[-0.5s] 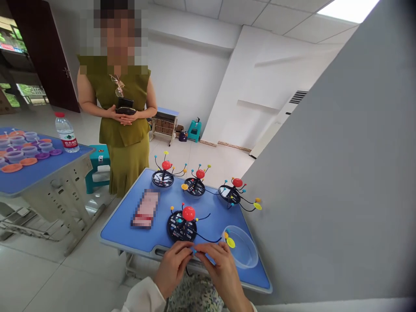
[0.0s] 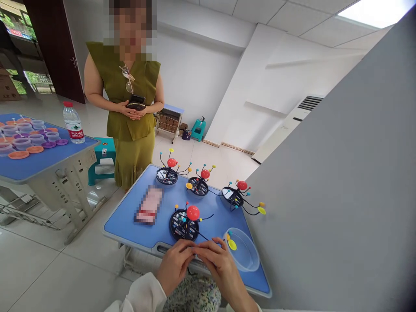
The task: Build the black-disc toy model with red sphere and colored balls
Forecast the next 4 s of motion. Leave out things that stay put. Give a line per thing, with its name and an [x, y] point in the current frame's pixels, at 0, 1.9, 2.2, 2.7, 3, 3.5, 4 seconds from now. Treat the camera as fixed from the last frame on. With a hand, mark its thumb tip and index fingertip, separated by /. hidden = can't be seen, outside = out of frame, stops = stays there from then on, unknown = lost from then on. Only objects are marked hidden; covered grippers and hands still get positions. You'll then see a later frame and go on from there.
orange-yellow ball: [228, 237] [234, 237] [201, 264] [198, 268] [197, 269] [192, 271] [193, 255]
right hand: [231, 248]/[219, 248] [277, 249]/[266, 239] [241, 270]/[234, 258] [234, 270]/[227, 262] [234, 273]/[227, 266] [228, 271]/[217, 265] [264, 256]/[256, 246]

